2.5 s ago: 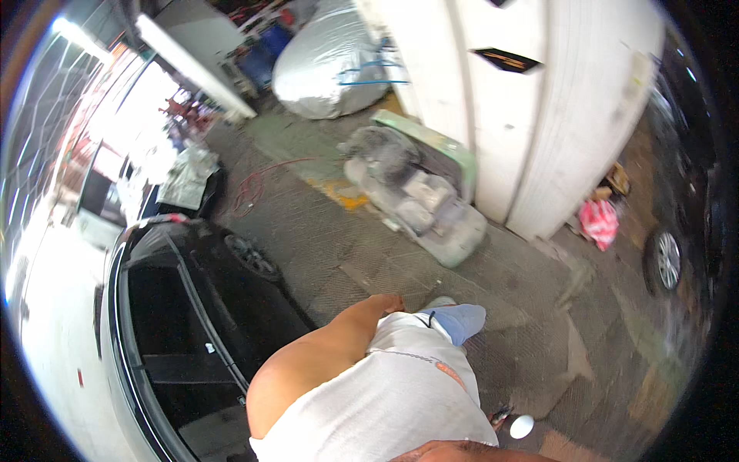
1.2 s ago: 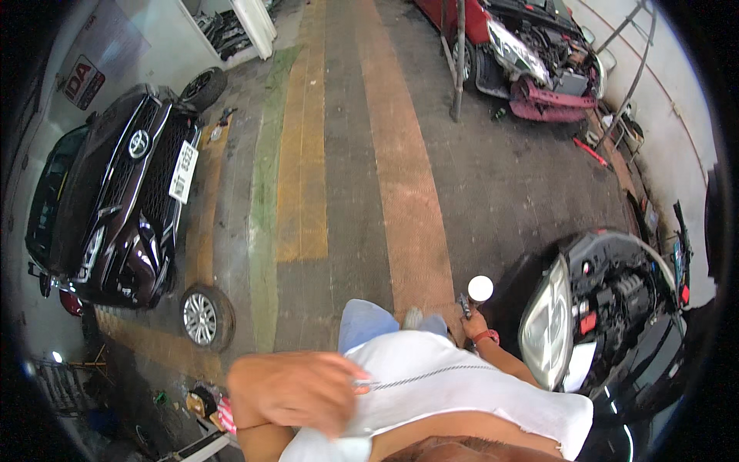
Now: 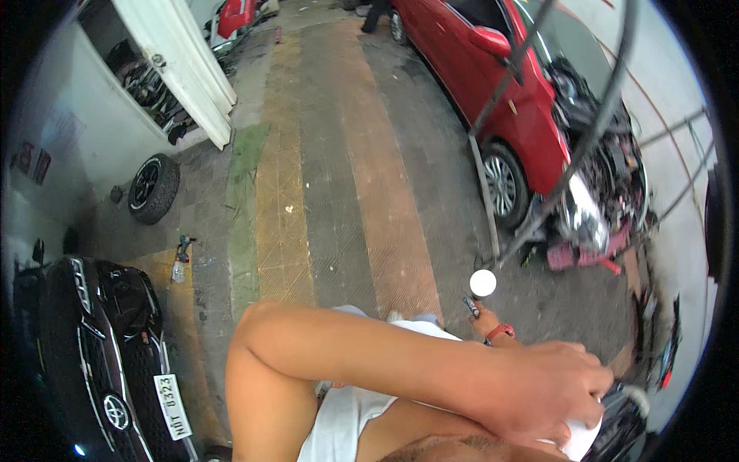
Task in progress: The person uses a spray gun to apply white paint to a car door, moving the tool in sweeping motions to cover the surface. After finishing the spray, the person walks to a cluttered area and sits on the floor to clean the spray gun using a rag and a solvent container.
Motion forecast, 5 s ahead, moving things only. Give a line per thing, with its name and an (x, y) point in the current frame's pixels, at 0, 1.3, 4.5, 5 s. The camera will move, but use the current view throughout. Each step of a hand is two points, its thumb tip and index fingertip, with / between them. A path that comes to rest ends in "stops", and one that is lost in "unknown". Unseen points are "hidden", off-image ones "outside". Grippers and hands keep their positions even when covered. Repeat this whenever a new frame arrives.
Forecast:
spray gun with metal cup: (473, 304) (401, 72) outside outside
white spray gun cup lid: (483, 282) (403, 65) outside outside
left hand: (562, 443)/(585, 421) outside unknown
right hand: (468, 320)/(472, 304) (398, 76)/(401, 73) outside outside

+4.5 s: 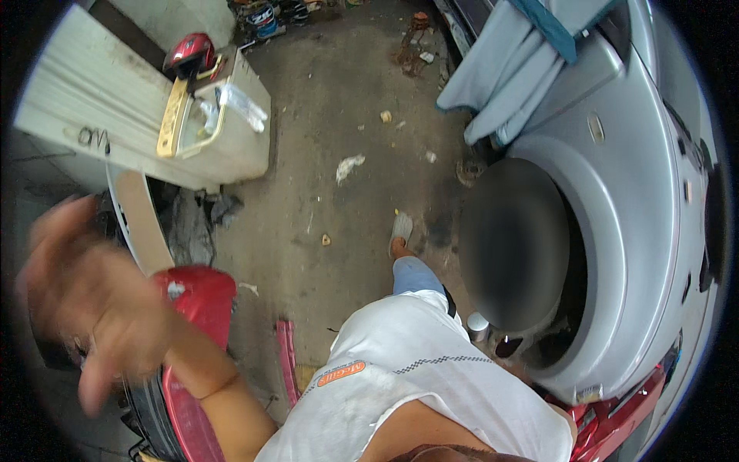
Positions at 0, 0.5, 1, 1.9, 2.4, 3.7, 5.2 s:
spray gun with metal cup: (478, 333) (443, 116) (420, 81) outside outside outside outside
white spray gun cup lid: (477, 321) (444, 102) (425, 71) outside outside outside outside
right hand: (461, 340)/(468, 327) (441, 124)/(442, 113) (411, 88)/(417, 83) outside outside outside outside

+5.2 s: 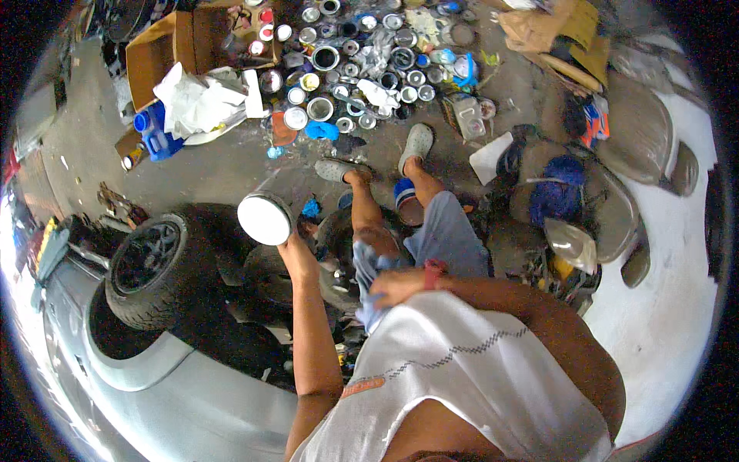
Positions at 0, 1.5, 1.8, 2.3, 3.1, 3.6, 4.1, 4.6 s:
spray gun with metal cup: (281, 234) (290, 190) (282, 196) (281, 191) (277, 181) (315, 147) (332, 147) (320, 156)
white spray gun cup lid: (264, 219) (262, 191) (255, 202) (255, 197) (253, 182) (326, 132) (347, 159) (406, 107)
blue rag: (321, 131) (310, 125) (310, 121) (320, 127) (380, 85) (387, 87) (394, 90) (394, 90)
left hand: (289, 215)/(295, 207) (278, 189)/(284, 172) (271, 196)/(277, 179) (271, 190)/(276, 177) (270, 180)/(279, 166) (324, 147)/(321, 146) (344, 148)/(344, 150) (331, 154)/(333, 155)
right hand: (373, 305)/(379, 294) (324, 146)/(313, 133) (322, 143)/(312, 126) (327, 131)/(323, 122) (380, 84)/(383, 77) (339, 163)/(327, 147) (357, 154)/(341, 150) (397, 116)/(403, 90)

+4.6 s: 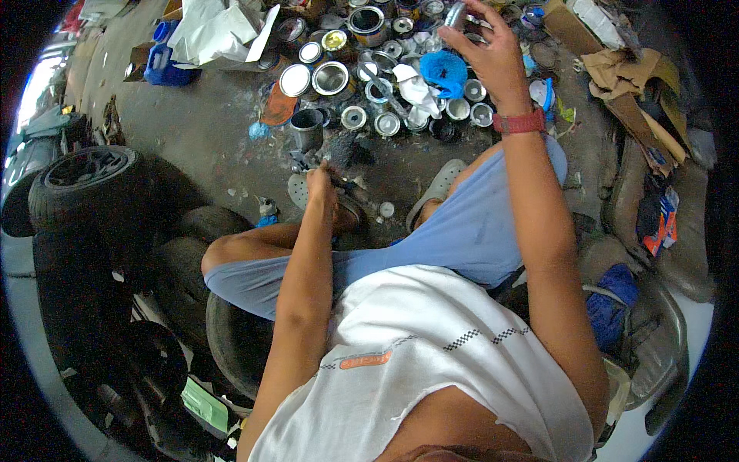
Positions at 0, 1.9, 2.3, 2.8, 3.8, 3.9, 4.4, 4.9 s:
spray gun with metal cup: (309, 156) (297, 129) (291, 150) (244, 103) (303, 68) (312, 67) (339, 80) (381, 67)
white spray gun cup lid: (460, 18) (458, 24) (463, 38) (467, 50) stops
black GOLD solvent can: (535, 148) (535, 148) (535, 148) (535, 148) (535, 148) (535, 148) (524, 150) (567, 134)
left hand: (325, 158)/(327, 163) (315, 146)/(294, 145) (293, 151)/(296, 154) (248, 94)/(264, 89) (307, 70)/(319, 73) (318, 68)/(330, 71) (343, 91)/(347, 95) (385, 85)/(383, 89)
right hand: (441, 28)/outside (435, 15)/outside (468, 2)/outside (442, 49)/(489, 51) (463, 85)/(517, 62) (549, 123)/(601, 126) (515, 161)/(555, 171) (582, 154)/(624, 115)

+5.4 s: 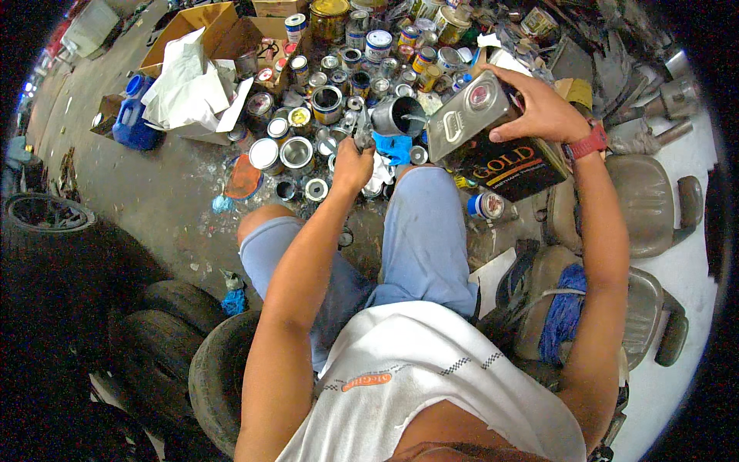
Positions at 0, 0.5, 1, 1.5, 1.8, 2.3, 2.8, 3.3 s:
spray gun with metal cup: (372, 127) (373, 126) (375, 129) (313, 128) (285, 91) (299, 81) stops
black GOLD solvent can: (494, 139) (480, 134) (490, 170) (475, 190) (466, 183) stops
left hand: (369, 145)/(359, 143) (374, 148)/(360, 144) (365, 148)/(363, 138) (319, 138)/(322, 145) (292, 99)/(299, 111) (302, 86)/(309, 102) stops
right hand: (498, 136)/(485, 67) (486, 132)/(474, 66) (499, 179)/(529, 150) (471, 198)/(505, 193) (459, 197)/(496, 198) (452, 188)/(495, 176) stops

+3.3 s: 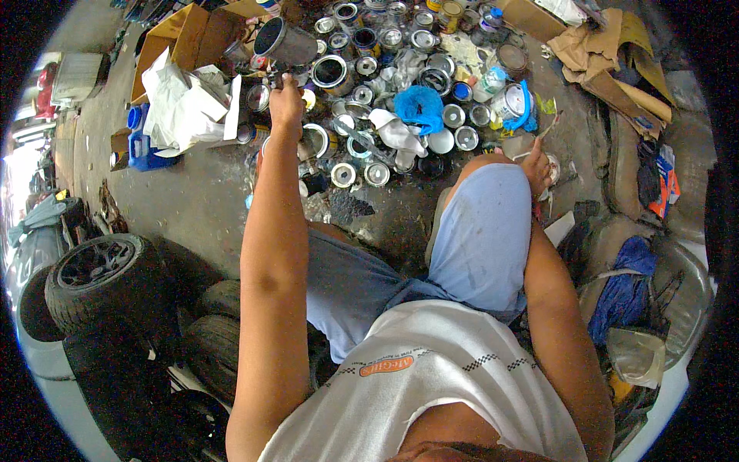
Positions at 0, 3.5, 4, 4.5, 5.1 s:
spray gun with metal cup: (279, 69) (307, 60) (293, 68) (309, 88) (286, 84)
left hand: (288, 73)/(301, 85) (305, 71)/(298, 84) (294, 77)/(298, 85) (306, 91)/(295, 88) (292, 90)/(294, 100)

